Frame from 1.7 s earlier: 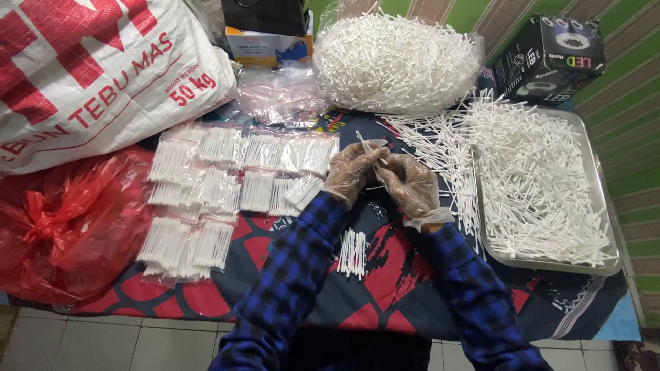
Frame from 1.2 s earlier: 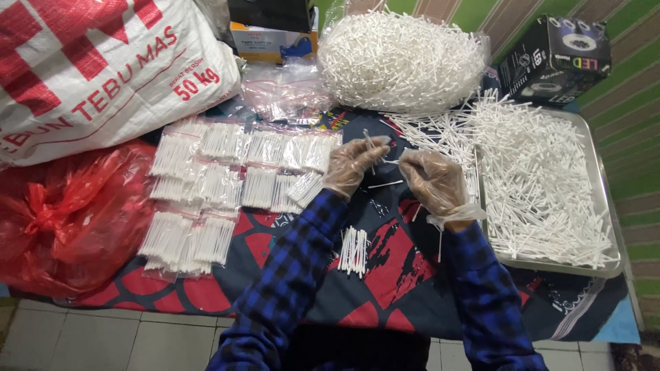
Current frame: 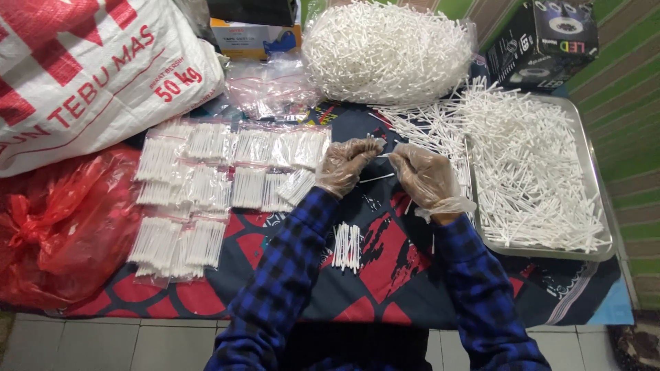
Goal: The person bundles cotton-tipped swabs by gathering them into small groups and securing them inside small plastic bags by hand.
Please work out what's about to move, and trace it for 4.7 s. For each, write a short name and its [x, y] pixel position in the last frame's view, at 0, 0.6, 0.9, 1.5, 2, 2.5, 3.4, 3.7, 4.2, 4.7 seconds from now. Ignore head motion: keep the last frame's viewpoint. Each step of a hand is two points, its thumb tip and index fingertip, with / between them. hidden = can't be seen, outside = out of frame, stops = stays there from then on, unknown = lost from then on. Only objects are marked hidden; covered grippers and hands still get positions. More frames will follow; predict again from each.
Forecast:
few white cotton swabs: [373, 147] [381, 155] [382, 156] [376, 162] [388, 179] hidden hidden hidden hidden hidden
left hand: [384, 148]/[384, 142] [380, 162]/[384, 157] [382, 165]/[388, 158] [374, 164]/[383, 158] [356, 161]/[354, 142] [337, 245]/[331, 232] [341, 269]/[335, 247] [338, 266]/[336, 246] [338, 265]/[336, 243] [328, 266]/[306, 253]
right hand: [394, 157]/[391, 154] [393, 150]/[390, 130] [389, 156]/[379, 139] [377, 164]/[378, 156] [402, 176]/[398, 176] [352, 263]/[344, 253] [344, 277]/[360, 237] [342, 278]/[351, 226] [341, 277]/[349, 228] [343, 268]/[354, 223]

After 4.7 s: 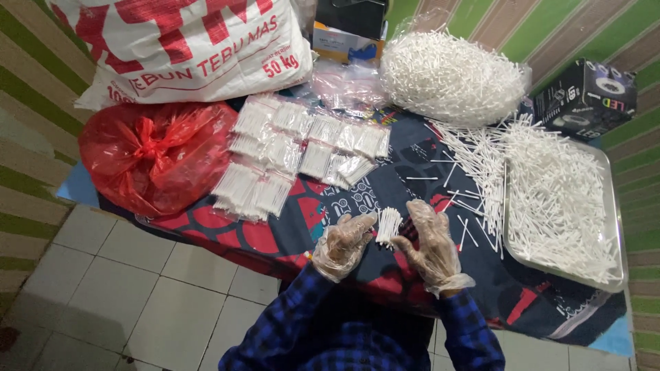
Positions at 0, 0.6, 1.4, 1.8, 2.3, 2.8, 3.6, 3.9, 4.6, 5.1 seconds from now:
small clear plastic bag: hidden hidden [329, 79] [382, 88] [439, 136] [439, 145] [435, 148] [429, 144] [434, 160] [412, 164]
left hand: [378, 234]/[365, 217] [301, 107]/[305, 93] [313, 81]/[315, 73] [372, 97]/[374, 75] [439, 148]/[443, 127] [438, 152]/[449, 131] [430, 151]/[436, 131] [419, 144]/[421, 140] [430, 157]/[441, 155] [394, 174]/[389, 182]
right hand: [391, 239]/[409, 203] [362, 95]/[368, 99] [343, 61]/[348, 56] [386, 86]/[385, 80] [437, 144]/[437, 138] [435, 153]/[435, 148] [437, 153]/[434, 151] [439, 155]/[438, 150] [449, 164]/[447, 164] [433, 168]/[430, 164]

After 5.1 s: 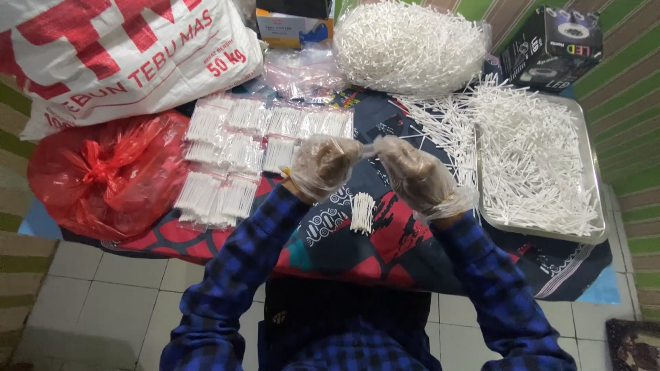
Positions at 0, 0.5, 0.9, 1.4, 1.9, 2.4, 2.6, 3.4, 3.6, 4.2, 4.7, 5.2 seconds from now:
small clear plastic bag: [366, 150] [351, 154] [351, 155] [357, 158] [359, 159] [359, 165] [361, 169] [361, 165] [358, 165] [354, 169] [355, 167] [352, 163]
left hand: [355, 162]/[350, 171] [314, 140]/[318, 147] [310, 137]/[328, 141] [312, 138]/[337, 143] [322, 139]/[341, 146] [328, 140]/[342, 148] [331, 140]/[343, 149] [345, 146]/[355, 154] [348, 147]/[357, 153] [359, 155]/[360, 156] [369, 169]/[362, 160] [364, 153]/[355, 145]
right hand: [382, 153]/[379, 149] [363, 202]/[380, 201] [374, 194]/[376, 191] [384, 180]/[380, 173] [382, 174]/[376, 167] [384, 170]/[389, 167] [392, 160]/[404, 158] [365, 160]/[371, 152] [366, 153]/[370, 143] [370, 164]/[368, 155] [369, 165]/[369, 154] [371, 172]/[372, 163]

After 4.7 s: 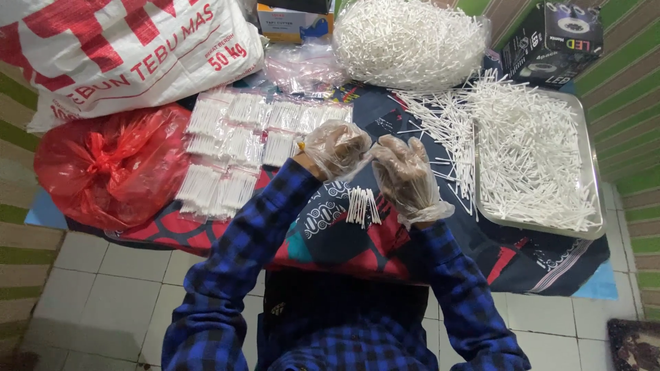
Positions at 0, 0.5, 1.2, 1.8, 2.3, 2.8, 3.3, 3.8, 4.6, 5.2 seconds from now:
small clear plastic bag: [359, 163] [355, 159] [346, 151] [355, 163] [361, 165] [368, 163] [377, 163] stops
left hand: [373, 165]/[366, 156] [367, 149]/[359, 141] [352, 145]/[341, 127] [359, 160]/[347, 151] [363, 166]/[355, 158] [374, 157]/[362, 148] [376, 157]/[367, 150] [375, 156]/[368, 152] [369, 156]/[366, 155] [366, 154]/[365, 155]
right hand: [373, 159]/[373, 149] [374, 167]/[376, 157] [373, 194]/[379, 192] [403, 163]/[405, 153] [391, 141]/[397, 140] [389, 139]/[398, 136] [401, 138]/[411, 135] [393, 142]/[405, 135] [406, 148]/[413, 142] [401, 152]/[401, 145]

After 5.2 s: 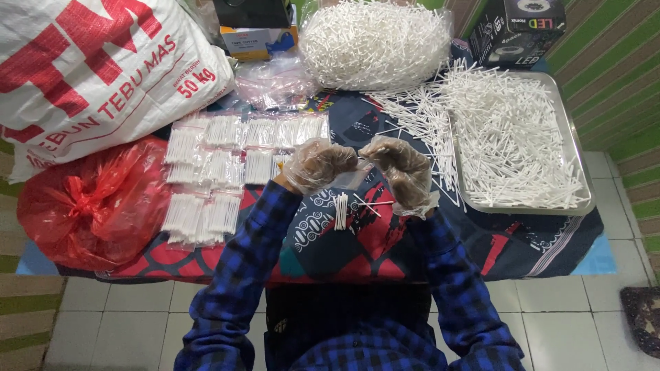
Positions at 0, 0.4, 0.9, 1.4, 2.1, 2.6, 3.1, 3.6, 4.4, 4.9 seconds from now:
small clear plastic bag: [356, 170] [348, 167] [342, 167] [340, 167] [328, 163] [333, 163] [335, 162] [337, 164] [339, 168] [343, 168]
left hand: [347, 161]/[347, 161] [346, 159]/[346, 160] [347, 160]/[342, 162] [340, 153]/[337, 153] [310, 145]/[300, 154] [330, 153]/[318, 156] [333, 161]/[326, 160] [330, 161]/[327, 159] [344, 158]/[335, 157] [347, 163]/[339, 162]
right hand: [372, 159]/[372, 152] [360, 162]/[362, 143] [354, 164]/[352, 153] [353, 166]/[349, 152] [367, 195]/[367, 193] [371, 175]/[369, 170] [362, 188]/[357, 182] [364, 187]/[357, 177] [356, 173]/[355, 170] [353, 165]/[356, 165]

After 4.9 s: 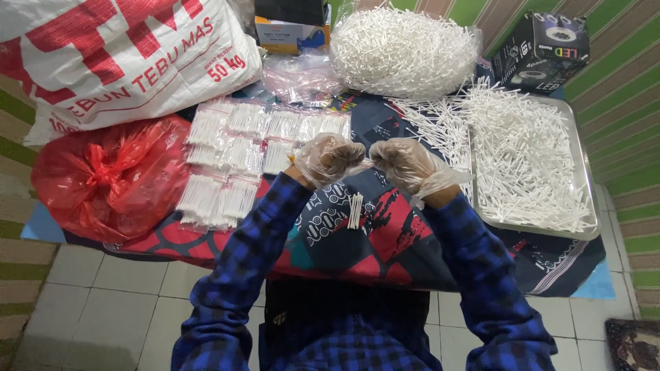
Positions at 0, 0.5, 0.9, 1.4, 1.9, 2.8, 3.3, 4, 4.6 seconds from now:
small clear plastic bag: [360, 166] [353, 161] [348, 155] [348, 157] [344, 162] [366, 166] [361, 166] [359, 160] [346, 150]
bundle of cotton swabs: [356, 211] [356, 211] [356, 211] [359, 205] [370, 189] [376, 157] [367, 159] [362, 158] [347, 150]
left hand: [364, 162]/[356, 160] [333, 141]/[323, 143] [340, 144]/[330, 150] [323, 133]/[331, 134] [332, 137]/[325, 139] [367, 147]/[363, 156] [367, 157]/[366, 157] [366, 150]/[363, 149] [342, 140]/[344, 137]
right hand: [373, 163]/[377, 163] [364, 147]/[365, 142] [367, 167]/[374, 166] [363, 190]/[366, 192] [374, 194]/[369, 187] [381, 144]/[392, 144] [364, 151]/[372, 148] [369, 159]/[368, 146] [364, 204]/[373, 198]

